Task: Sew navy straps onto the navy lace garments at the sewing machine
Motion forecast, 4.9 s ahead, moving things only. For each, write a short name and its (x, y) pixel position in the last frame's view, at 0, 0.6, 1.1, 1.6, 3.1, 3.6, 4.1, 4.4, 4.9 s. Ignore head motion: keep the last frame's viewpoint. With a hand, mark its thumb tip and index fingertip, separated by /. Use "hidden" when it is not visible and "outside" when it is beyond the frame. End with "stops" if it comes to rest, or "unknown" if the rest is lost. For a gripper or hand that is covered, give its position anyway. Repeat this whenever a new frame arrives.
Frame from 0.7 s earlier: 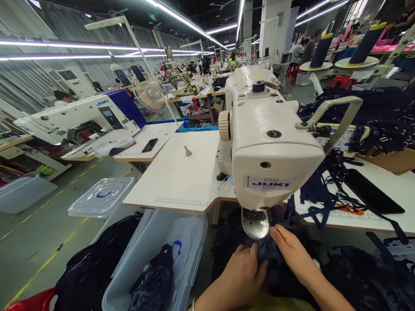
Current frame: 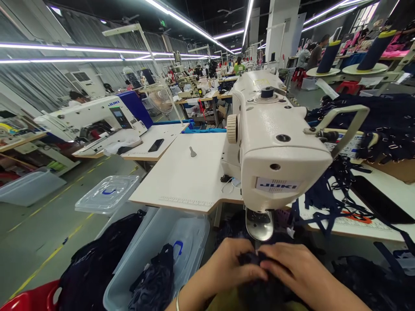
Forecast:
navy lace garment: (256, 263) (270, 250) (269, 248) (270, 246) (268, 246) (271, 245) (272, 245) (272, 242) (271, 245)
left hand: (267, 271)/(255, 263) (259, 238)/(268, 228) (256, 233)/(261, 218) (256, 233)/(261, 218) (258, 240)/(263, 223) (263, 242)/(264, 222) (263, 241)/(265, 221) (262, 239)/(262, 220) (255, 235)/(263, 219)
right hand: (263, 261)/(257, 256) (269, 212)/(269, 214) (268, 208)/(269, 215) (268, 207)/(268, 215) (270, 210)/(272, 214) (271, 209)/(275, 218) (270, 208)/(270, 213) (269, 208)/(268, 213) (279, 224)/(279, 225)

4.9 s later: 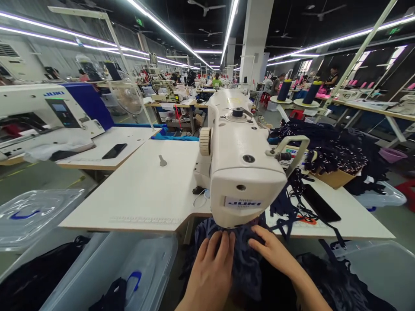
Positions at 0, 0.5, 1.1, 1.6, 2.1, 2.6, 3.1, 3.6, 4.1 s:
navy lace garment: (241, 263) (226, 265) (232, 276) (226, 273) (225, 275) (227, 281) (228, 284) (228, 281) (232, 277)
navy shoulder strap: hidden hidden (282, 198) (302, 210) (239, 236) stops
left hand: (226, 255)/(234, 235) (270, 302)/(266, 259) (227, 245)/(227, 250) (241, 255)/(239, 246) (233, 256)/(235, 252) (239, 260)/(237, 254) (241, 262)/(240, 251) (238, 263)/(241, 251) (237, 261)/(239, 247)
right hand: (249, 238)/(249, 238) (268, 291)/(277, 308) (274, 193)/(277, 195) (302, 209)/(300, 220) (244, 228)/(248, 227) (243, 230)/(247, 225) (242, 231)/(247, 234) (241, 231)/(247, 233) (240, 225)/(242, 222)

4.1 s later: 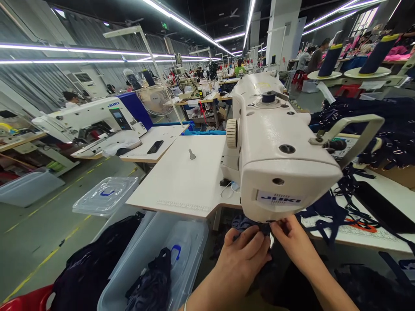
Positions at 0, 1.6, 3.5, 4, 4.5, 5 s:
navy lace garment: (263, 268) (272, 262) (269, 253) (271, 257) (269, 282) (268, 269)
left hand: (268, 253)/(270, 241) (269, 242)/(264, 227) (270, 248)/(263, 228) (270, 248)/(267, 230) (274, 285)/(258, 292) (257, 250)/(266, 238)
right hand: (270, 219)/(272, 216) (265, 205)/(261, 205) (271, 207)/(265, 207) (275, 251)/(277, 260) (280, 270)/(272, 272) (271, 236)/(264, 229)

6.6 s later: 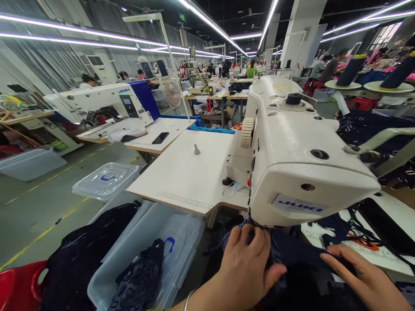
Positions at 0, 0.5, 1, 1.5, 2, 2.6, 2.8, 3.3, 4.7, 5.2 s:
navy lace garment: (292, 263) (292, 258) (241, 237) (244, 235) (241, 234) (238, 233) (237, 232) (238, 231) (289, 280) (324, 287)
left hand: (288, 271)/(270, 233) (281, 285)/(274, 238) (213, 233)/(226, 213) (253, 254)/(264, 242) (251, 251)/(264, 239) (253, 251)/(263, 235) stops
right hand: (325, 261)/(326, 257) (343, 255)/(346, 262) (267, 233)/(272, 229) (280, 235)/(276, 232) (275, 233)/(265, 224) (273, 228)/(268, 235) (273, 228)/(266, 233) (272, 229)/(267, 236) (402, 285)/(385, 286) unknown

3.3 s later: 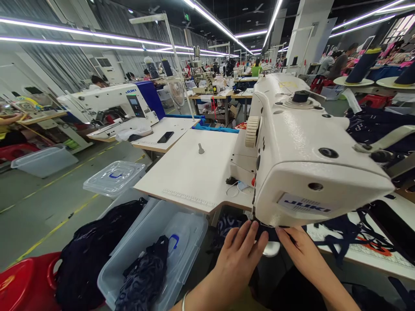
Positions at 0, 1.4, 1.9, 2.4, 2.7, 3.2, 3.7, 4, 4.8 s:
navy lace garment: (241, 230) (293, 281) (330, 289) (295, 283) (269, 290) (273, 295) (275, 296) (276, 283) (275, 300)
navy shoulder strap: hidden hidden (187, 245) (198, 221) (263, 249) (270, 255) (271, 252) (273, 250) (274, 270)
right hand: (276, 229)/(271, 236) outside/(396, 291) unknown

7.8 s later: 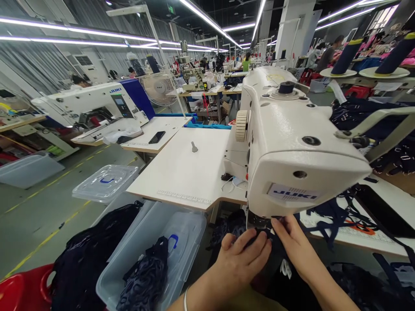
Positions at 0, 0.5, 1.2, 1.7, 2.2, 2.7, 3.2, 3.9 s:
navy lace garment: (276, 259) (277, 253) (280, 250) (261, 242) (260, 241) (269, 256) (269, 260) outside
navy shoulder strap: (269, 225) hidden hidden hidden hidden (287, 229) (342, 250) (398, 270)
left hand: (259, 255)/(271, 245) (270, 245)/(268, 226) (270, 243)/(267, 224) (268, 240)/(264, 222) (263, 238)/(264, 223) unknown
right hand: (271, 219)/(268, 213) (270, 207)/(263, 208) (269, 206)/(261, 199) (265, 200)/(258, 195) (268, 200)/(263, 195) (292, 239)/(272, 236) unknown

